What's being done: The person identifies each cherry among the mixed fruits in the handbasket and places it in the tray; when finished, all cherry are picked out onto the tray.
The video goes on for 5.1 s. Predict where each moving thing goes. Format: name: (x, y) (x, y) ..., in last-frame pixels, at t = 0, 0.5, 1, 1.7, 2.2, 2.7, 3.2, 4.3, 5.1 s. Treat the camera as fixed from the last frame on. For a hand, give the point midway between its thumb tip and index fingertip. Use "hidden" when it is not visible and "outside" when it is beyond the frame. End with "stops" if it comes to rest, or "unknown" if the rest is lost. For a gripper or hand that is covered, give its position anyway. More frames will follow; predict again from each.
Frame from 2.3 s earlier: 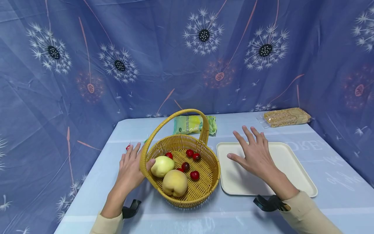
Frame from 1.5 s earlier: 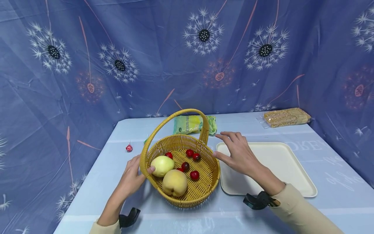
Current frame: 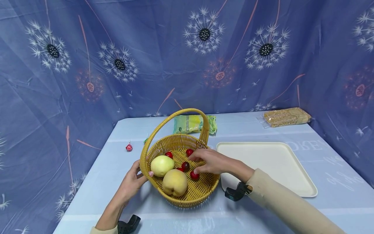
red cherry: (195, 175) (195, 175) (194, 175) (194, 175) (196, 166) (208, 154) (223, 150) (229, 161) hidden
right hand: (191, 168) (190, 175) (192, 178) (192, 178) (194, 170) (206, 157) (221, 152) (228, 163) (224, 155)

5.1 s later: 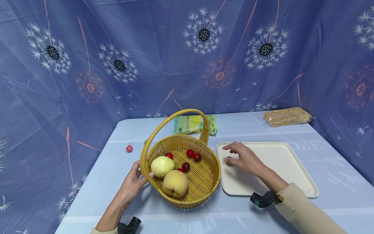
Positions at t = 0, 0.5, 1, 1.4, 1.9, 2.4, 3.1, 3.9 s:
dark red cherry: (186, 167) (186, 167) (186, 167) (186, 167) (186, 167) (186, 167) (185, 167) (184, 156)
right hand: (225, 155) (207, 154) (191, 155) (186, 159) (183, 159) (181, 162) (183, 169) (182, 158)

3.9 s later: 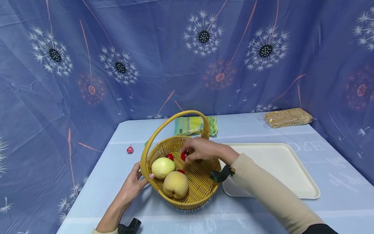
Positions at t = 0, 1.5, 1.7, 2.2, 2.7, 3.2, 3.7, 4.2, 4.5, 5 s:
dark red cherry: (185, 157) (232, 161) (236, 164) (238, 166) (237, 167) hidden hidden hidden hidden hidden
right hand: (183, 159) (232, 163) (237, 166) (239, 169) (238, 166) (219, 158) (196, 157) (182, 155) (178, 157) (176, 162)

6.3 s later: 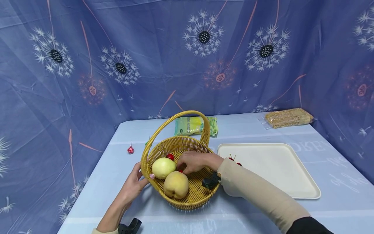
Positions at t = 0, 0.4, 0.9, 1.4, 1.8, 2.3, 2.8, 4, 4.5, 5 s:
bright red cherry: (181, 171) (181, 170) (182, 171) (181, 167) (184, 158) (203, 151) (227, 153) (247, 167) stops
right hand: (180, 175) (180, 172) (181, 174) (181, 169) (183, 161) (202, 152) (227, 155) (249, 168) (236, 158) (209, 156)

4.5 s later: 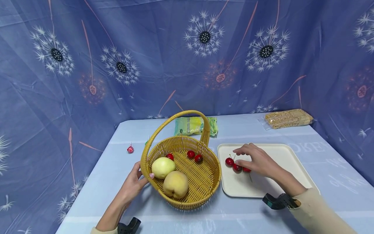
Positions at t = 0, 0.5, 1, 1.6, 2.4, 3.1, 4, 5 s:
dark red cherry: (198, 158) (198, 158) hidden hidden (189, 159) (188, 162) (194, 154) (236, 159)
red cherry: (191, 154) (191, 154) (191, 154) (191, 154) (185, 154) stops
right hand: (236, 158) (209, 156) (190, 155) (186, 156) (188, 165) (186, 168) (191, 158) (235, 162)

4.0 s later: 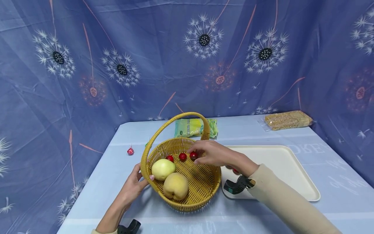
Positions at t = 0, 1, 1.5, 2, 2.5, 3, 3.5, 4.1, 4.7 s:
dark red cherry: (193, 155) (236, 160) (254, 165) stops
right hand: (191, 159) (235, 163) (253, 167) (254, 169) (252, 163) (227, 156) (202, 154) (182, 152) (177, 153)

